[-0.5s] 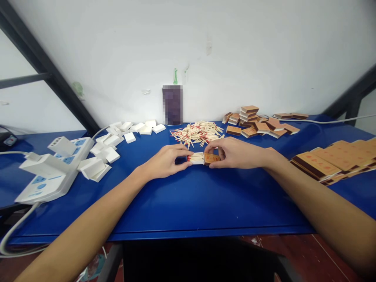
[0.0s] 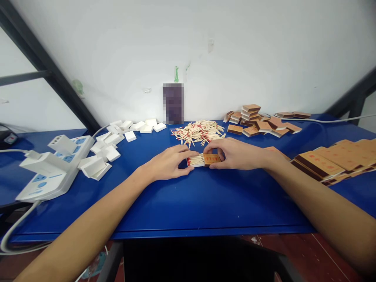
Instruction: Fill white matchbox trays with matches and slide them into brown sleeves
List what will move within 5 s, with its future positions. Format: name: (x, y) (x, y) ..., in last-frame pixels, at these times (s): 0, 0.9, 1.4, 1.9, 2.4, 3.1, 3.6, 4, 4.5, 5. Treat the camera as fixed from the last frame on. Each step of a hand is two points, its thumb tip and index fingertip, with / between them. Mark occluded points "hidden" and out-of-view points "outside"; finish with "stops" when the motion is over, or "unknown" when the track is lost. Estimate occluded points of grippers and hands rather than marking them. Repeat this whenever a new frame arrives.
left hand: (192, 168)/(200, 155) (194, 169)/(199, 161) (195, 168)/(203, 159) (195, 167)/(205, 165) (195, 166)/(203, 164) (195, 168)/(203, 163) (195, 167)/(202, 164) (194, 165)/(202, 161) (194, 165)/(202, 162) (193, 165)/(202, 166)

